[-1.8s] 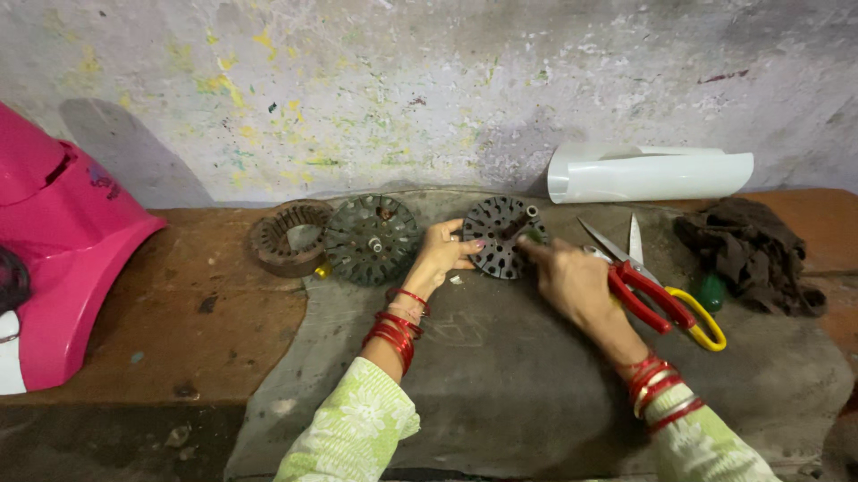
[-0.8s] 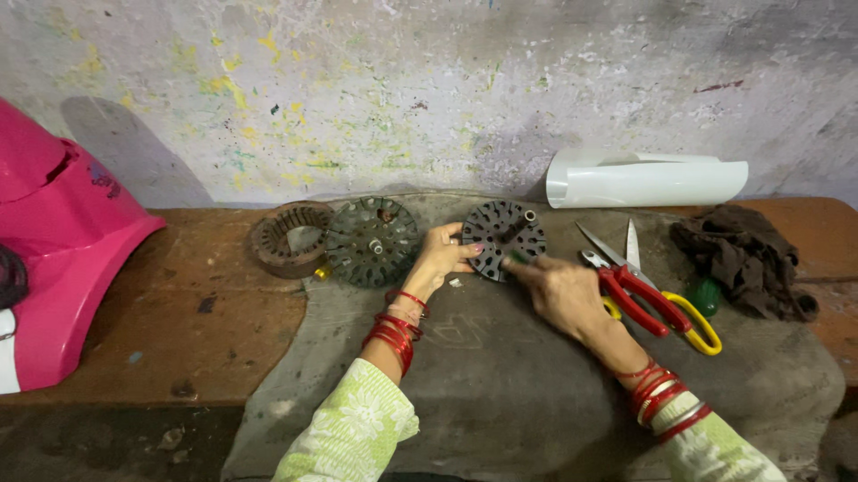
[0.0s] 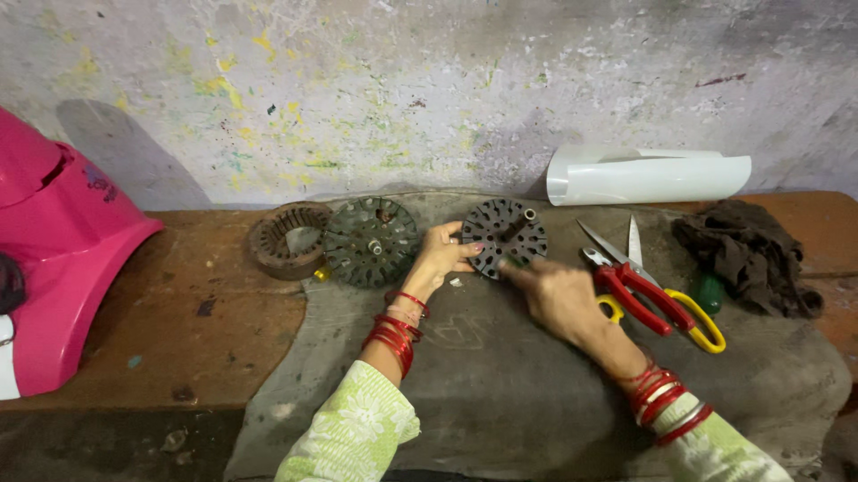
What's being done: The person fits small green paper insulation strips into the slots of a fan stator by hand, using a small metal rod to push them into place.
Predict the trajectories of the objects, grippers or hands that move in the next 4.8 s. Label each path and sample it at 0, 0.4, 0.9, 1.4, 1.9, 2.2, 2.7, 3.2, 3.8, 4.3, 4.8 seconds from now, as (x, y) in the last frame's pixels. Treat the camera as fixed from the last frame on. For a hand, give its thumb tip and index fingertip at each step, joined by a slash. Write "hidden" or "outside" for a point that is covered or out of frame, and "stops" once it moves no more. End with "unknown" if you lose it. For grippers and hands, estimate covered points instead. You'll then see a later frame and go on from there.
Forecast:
green paper strip: (516, 260) (533, 239) (513, 262) (522, 259) (539, 254) (532, 249) (534, 239) (557, 225) (533, 235) (527, 247) (536, 232)
left hand: (478, 247)/(467, 223) (479, 247)/(471, 226) (478, 246)/(475, 227) (477, 247)/(463, 223) (479, 248)/(467, 224) (477, 248)/(465, 223) (479, 246)/(473, 225) (475, 238)/(459, 205) (477, 226)/(448, 198) (479, 242)/(462, 221) (481, 243)/(467, 222)
right hand: (535, 277)/(505, 258) (539, 269)/(516, 247) (532, 279)/(506, 261) (545, 272)/(515, 259) (548, 282)/(533, 262) (542, 274)/(525, 257) (542, 266)/(523, 250) (554, 246)/(548, 224) (544, 253)/(539, 232) (530, 272)/(516, 256) (541, 257)/(526, 239)

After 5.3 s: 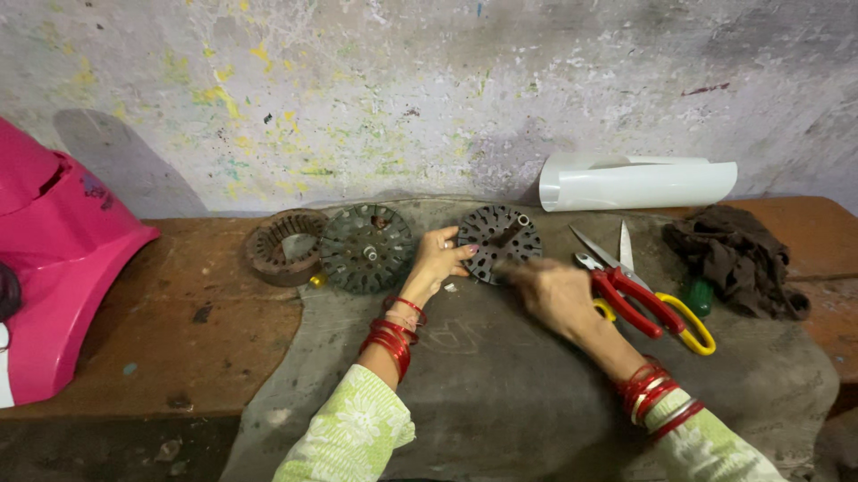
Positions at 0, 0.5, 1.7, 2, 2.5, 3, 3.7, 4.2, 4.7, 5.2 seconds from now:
green paper strip: (511, 262) (515, 270) (514, 266) (515, 265) (535, 238) (520, 248) (538, 224) (513, 200) (494, 223) (500, 223)
left hand: (476, 249)/(471, 230) (474, 249)/(461, 226) (476, 247)/(461, 225) (478, 248)/(462, 226) (476, 248)/(459, 227) (476, 248)/(465, 227) (472, 236)/(462, 222) (462, 227)/(461, 218) stops
right hand: (532, 278)/(502, 262) (530, 282)/(507, 267) (525, 279)/(509, 261) (529, 279)/(509, 261) (541, 264)/(526, 245) (545, 269)/(513, 252) (547, 236)/(536, 228) (519, 212)/(522, 188) (510, 233)/(522, 226) (516, 234)/(524, 235)

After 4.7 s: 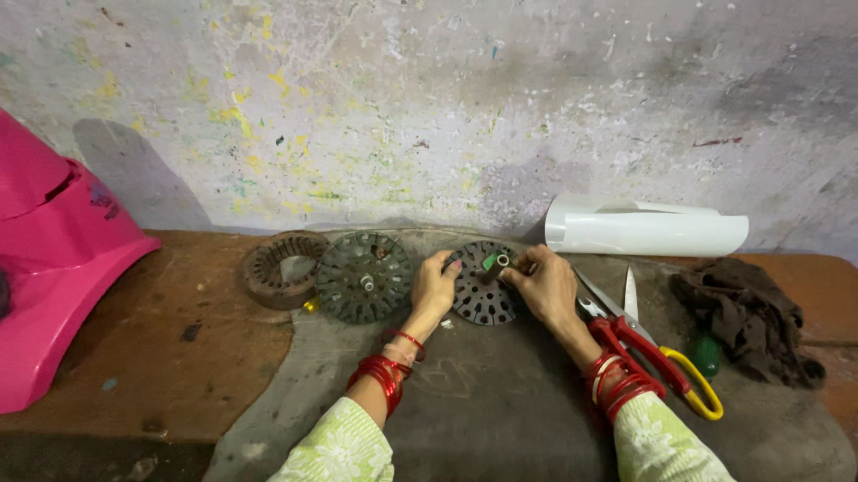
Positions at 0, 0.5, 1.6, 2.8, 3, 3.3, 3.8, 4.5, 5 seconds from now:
green paper strip: (492, 261) (499, 261) (515, 256) (525, 289) (513, 307) (520, 309) (523, 299) (534, 296) (526, 301)
right hand: (508, 272)/(521, 266) (514, 273)/(523, 275) (518, 265)/(531, 269) (516, 271)/(529, 285) (509, 276)/(523, 284) (508, 279)/(525, 287) (510, 283)/(527, 291) (521, 281)/(534, 289) (514, 286)/(526, 291)

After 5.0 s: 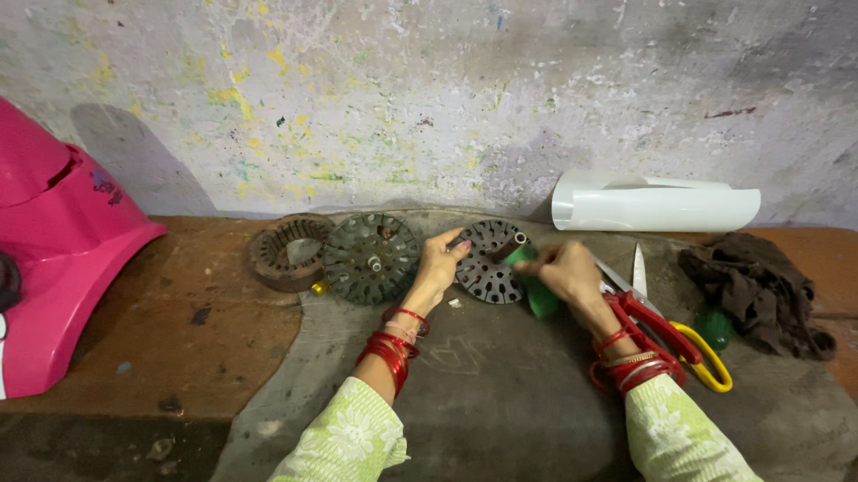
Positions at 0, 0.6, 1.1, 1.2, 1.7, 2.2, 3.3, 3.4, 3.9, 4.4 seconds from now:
green paper strip: (534, 278) (538, 277) (530, 291) (533, 270) (527, 281) (531, 277) (529, 258) (516, 285) (518, 268) (507, 292)
right hand: (521, 264)/(534, 269) (525, 266)/(539, 275) (517, 287)/(539, 283) (526, 270)/(542, 271) (518, 280)/(537, 278) (521, 276)/(539, 279) (525, 269)/(548, 276) (515, 290)/(535, 286) (519, 282)/(539, 280) (520, 299)/(537, 288)

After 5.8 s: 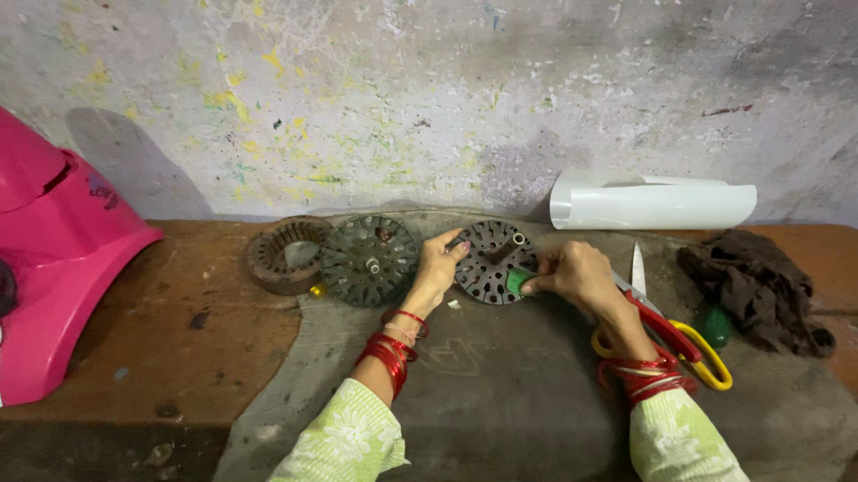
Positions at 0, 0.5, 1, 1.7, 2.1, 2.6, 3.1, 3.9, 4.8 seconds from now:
green paper strip: (519, 281) (518, 282) (513, 286) (499, 292) (493, 296) (496, 290) (510, 272) (498, 285) (541, 247)
left hand: (468, 246)/(462, 230) (470, 244)/(465, 228) (469, 244)/(464, 228) (469, 244)/(463, 229) (468, 244)/(463, 228) (469, 245)/(463, 230) (469, 246)/(463, 232) (468, 245)/(464, 229) (480, 269)/(461, 240)
right hand: (524, 291)/(548, 279) (524, 292)/(541, 279) (519, 293)/(539, 277) (510, 300)/(525, 287) (506, 303)/(523, 290) (507, 299)/(522, 284) (517, 279)/(536, 274) (507, 295)/(524, 286) (539, 239)/(552, 249)

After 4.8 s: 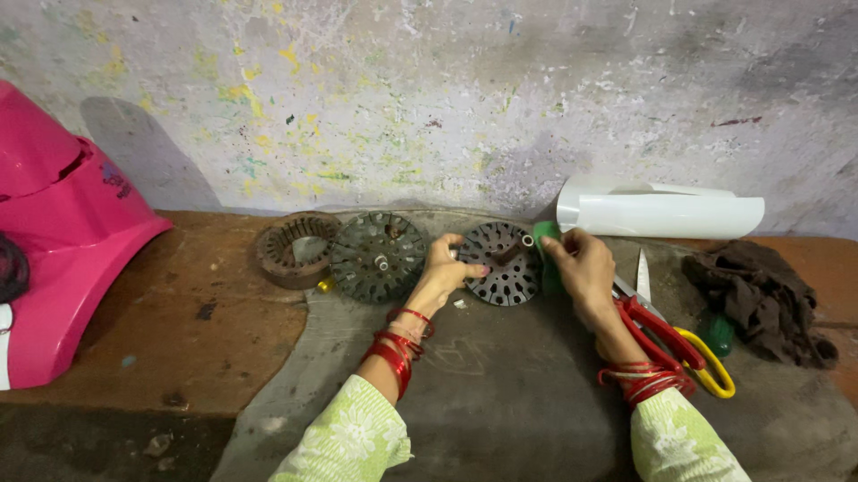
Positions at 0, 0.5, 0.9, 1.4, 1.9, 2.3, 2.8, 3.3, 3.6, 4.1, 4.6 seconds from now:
green paper strip: (547, 250) (543, 241) (531, 257) (541, 282) (527, 293) (543, 270) (535, 288) (536, 290) (536, 290) (546, 268) (542, 282)
left hand: (485, 271)/(467, 241) (486, 260)/(456, 229) (485, 257)/(476, 243) stops
right hand: (546, 243)/(558, 253) (542, 244)/(552, 244) (529, 261)/(545, 265) (527, 260)/(543, 266) (522, 262)/(543, 268) (533, 249)/(551, 255) (526, 255)/(537, 262) (526, 255)/(538, 263) (525, 258)/(542, 268) (534, 248)/(553, 259) (534, 254)/(545, 258)

